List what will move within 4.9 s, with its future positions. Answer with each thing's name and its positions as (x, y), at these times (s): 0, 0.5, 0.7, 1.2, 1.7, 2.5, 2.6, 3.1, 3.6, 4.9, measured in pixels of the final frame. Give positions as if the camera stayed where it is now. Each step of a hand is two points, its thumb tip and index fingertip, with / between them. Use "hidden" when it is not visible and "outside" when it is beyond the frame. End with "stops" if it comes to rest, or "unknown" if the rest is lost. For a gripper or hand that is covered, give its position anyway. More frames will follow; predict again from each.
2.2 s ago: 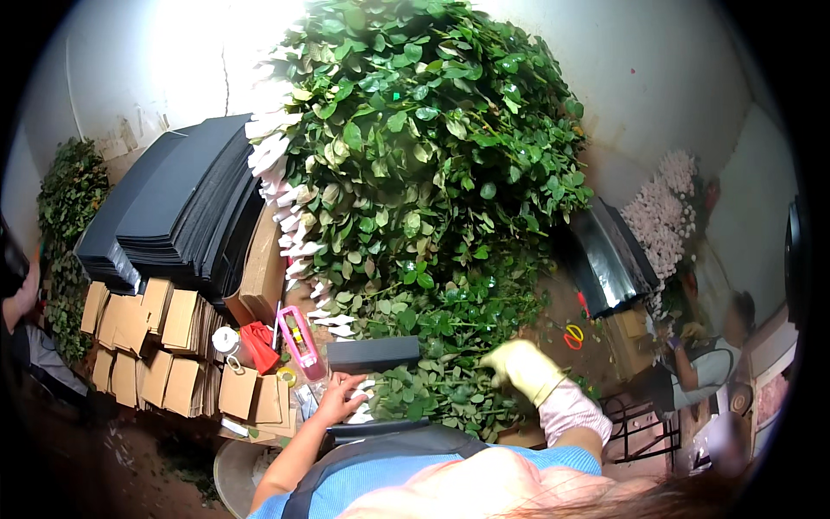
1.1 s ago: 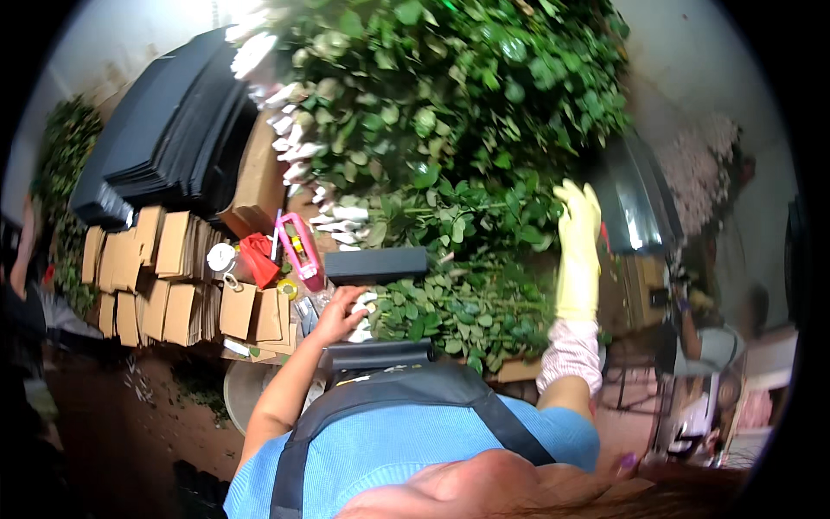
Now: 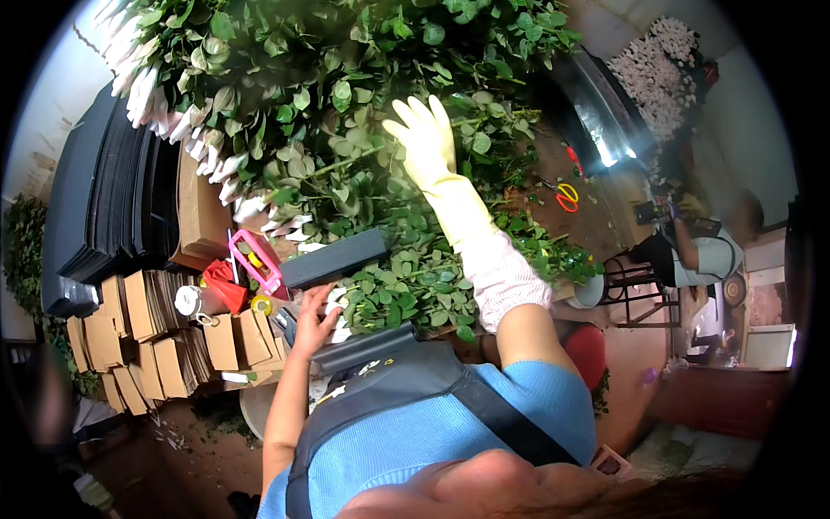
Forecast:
leafy long-stemmed rose: hidden (420, 263) (391, 260) (405, 261) (411, 259) (406, 267) stops
white mesh bud sleeves: hidden (332, 289) (325, 284) (332, 278) (275, 323) (285, 316) (308, 314) (311, 314) (323, 325) (329, 356)
left hand: (340, 310)/(332, 285) (346, 304)/(336, 282) (349, 304)/(338, 292) (338, 290)/(328, 287) (288, 310)/(295, 313) (299, 305)/(298, 313) (317, 305)/(312, 314) (297, 311)/(303, 317) (336, 319)/(334, 327) (315, 332)/(319, 335)
right hand: (409, 142)/(394, 133) (480, 248)/(462, 232) (438, 248)/(419, 220) (355, 276)/(366, 273) (353, 279)/(362, 272) (353, 299)/(359, 279) (352, 306)/(357, 278) (353, 307)/(358, 276) (363, 314)/(356, 277) (381, 319)/(382, 317)

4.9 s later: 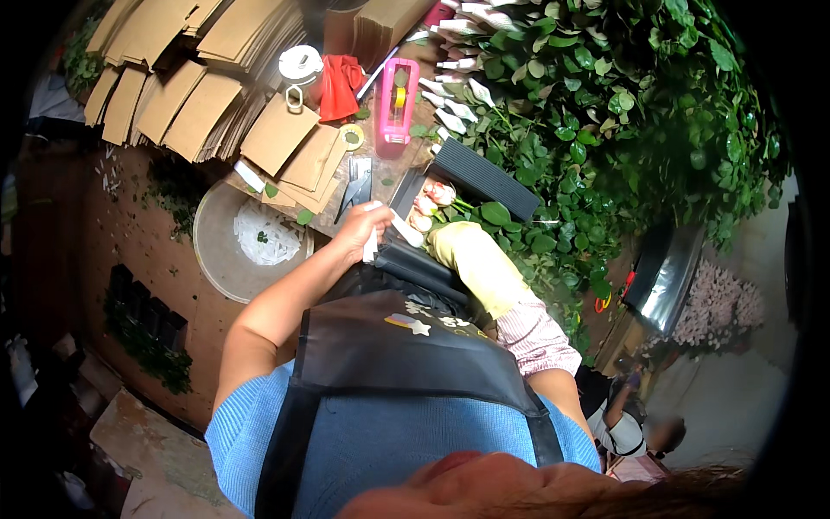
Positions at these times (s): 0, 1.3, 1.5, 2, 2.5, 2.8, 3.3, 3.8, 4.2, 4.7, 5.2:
black corrugated wrapping sheet: (450, 221) (450, 221) (450, 221) (450, 221) (450, 221) (450, 221) (450, 221) (450, 221) (450, 221) (433, 255) (458, 227)
left hand: (382, 210)/(382, 215) (410, 233)/(419, 190) (410, 232)/(414, 194) (414, 222)/(417, 199) (417, 216)/(409, 187) (422, 205)/(415, 182) (426, 204)/(418, 185) (426, 203)/(417, 179) (425, 202)/(427, 175) (423, 205)/(428, 180) (411, 182)/(416, 162)
right hand: (443, 253)/(439, 249) (421, 234)/(429, 229) (428, 221)/(441, 217) (422, 219)/(429, 217) (436, 209)/(442, 208) (437, 210)/(442, 212) (453, 209)/(439, 190) (454, 197)/(447, 189) (437, 193)/(436, 191) (466, 318)/(457, 317) (446, 266)/(446, 263)

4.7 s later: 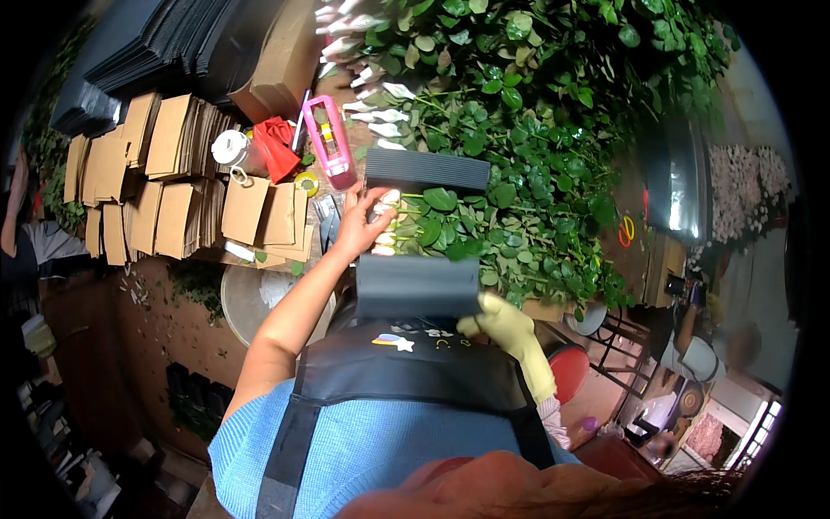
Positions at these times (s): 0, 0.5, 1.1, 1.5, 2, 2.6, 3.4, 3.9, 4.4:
black corrugated wrapping sheet: (420, 257) (419, 223) (416, 224) (422, 216) (458, 182) (461, 167) (417, 220) (421, 219) (413, 221)
small brown cardboard piece: (244, 209) (244, 209) (244, 209) (244, 209) (245, 205) (258, 218) (402, 222) (400, 221) (392, 222)
left hand: (392, 215)/(387, 191) (374, 200)/(372, 180) (389, 230)/(396, 208) (414, 239)/(421, 196) (440, 219)/(455, 198) (435, 213)/(442, 190) (383, 232)/(393, 201) (388, 233)/(392, 225) (379, 236)/(388, 227)
right hand: (471, 304)/(465, 307) (416, 264)/(421, 261) (425, 228)/(433, 204) (405, 268)/(416, 259) (267, 211)/(238, 201) (268, 212)/(248, 207) (408, 213)/(413, 221) (410, 217)/(427, 234) (467, 161)/(463, 158)

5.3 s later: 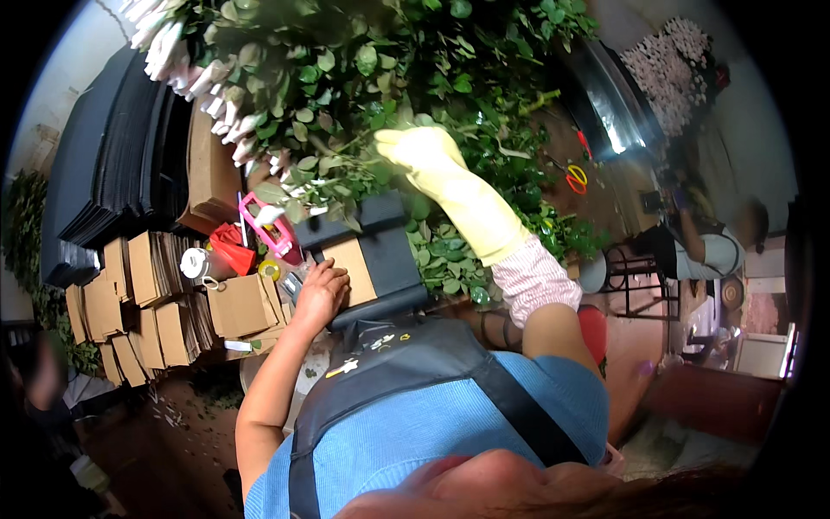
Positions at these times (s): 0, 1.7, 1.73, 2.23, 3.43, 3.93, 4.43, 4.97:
bunch of leafy roses: hidden outside outside outside (407, 163) hidden hidden hidden
leafy rose with white sleeve: hidden hidden hidden hidden hidden (377, 134) (433, 151) (366, 235)

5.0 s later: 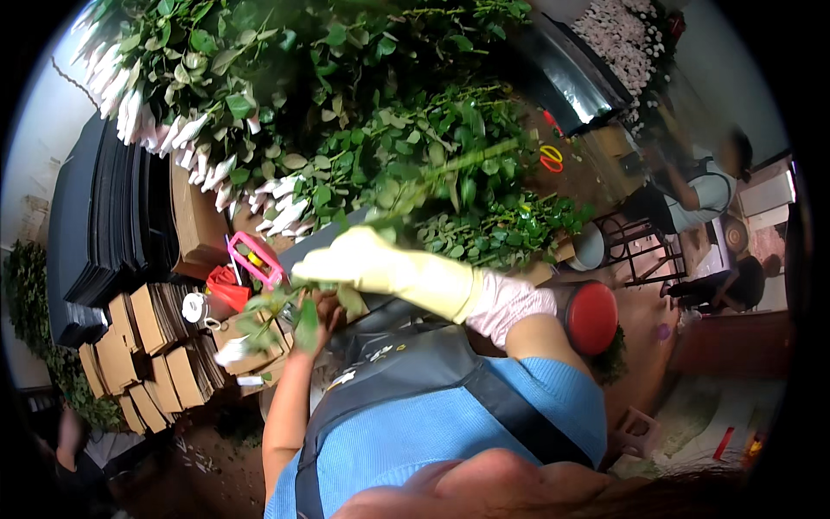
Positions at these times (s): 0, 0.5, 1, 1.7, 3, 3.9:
small brown cardboard piece: (340, 304) (345, 298) (335, 275) stops
leafy rose with white sleeve: (344, 253) (407, 232) (425, 275) (425, 282) stops
leafy rose with white sleeve: hidden hidden hidden (388, 156) (362, 156) (339, 153)
left hand: (342, 311)/(338, 296) (352, 317)/(333, 282) (353, 324)/(346, 306) (355, 323)/(352, 310) (349, 312)/(346, 305) (353, 308)/(347, 304)
right hand: (330, 269)/(308, 271) (452, 230)/(404, 216) (446, 278)/(437, 267) (429, 161)/(401, 144) (371, 151)/(359, 139) (357, 144)/(350, 135)

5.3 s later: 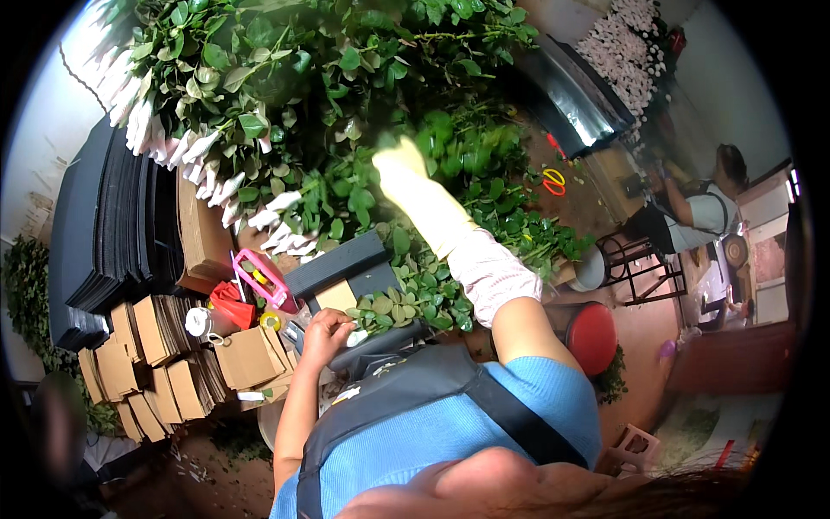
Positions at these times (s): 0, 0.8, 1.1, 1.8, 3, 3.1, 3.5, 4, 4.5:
leafy rose with white sleeve: (383, 169) (426, 294) (426, 294) (426, 294) hidden hidden hidden hidden hidden
leafy rose with white sleeve: hidden hidden (399, 171) (374, 173) (416, 272) stops
leafy rose with white sleeve: hidden hidden hidden hidden hidden hidden (396, 221) (372, 181) (339, 221)
left hand: (352, 329)/(348, 324) (354, 330)/(346, 309) (359, 319)/(354, 296) (352, 331)/(346, 312) (346, 323)/(330, 302) stops
right hand: (388, 169)/(385, 173) (457, 243)/(447, 234) (398, 163)/(391, 157) (381, 164)/(367, 161) (403, 210)/(400, 206) (384, 182)/(373, 170) (399, 225)/(392, 221) (382, 177)/(378, 173) (362, 205)/(349, 202)

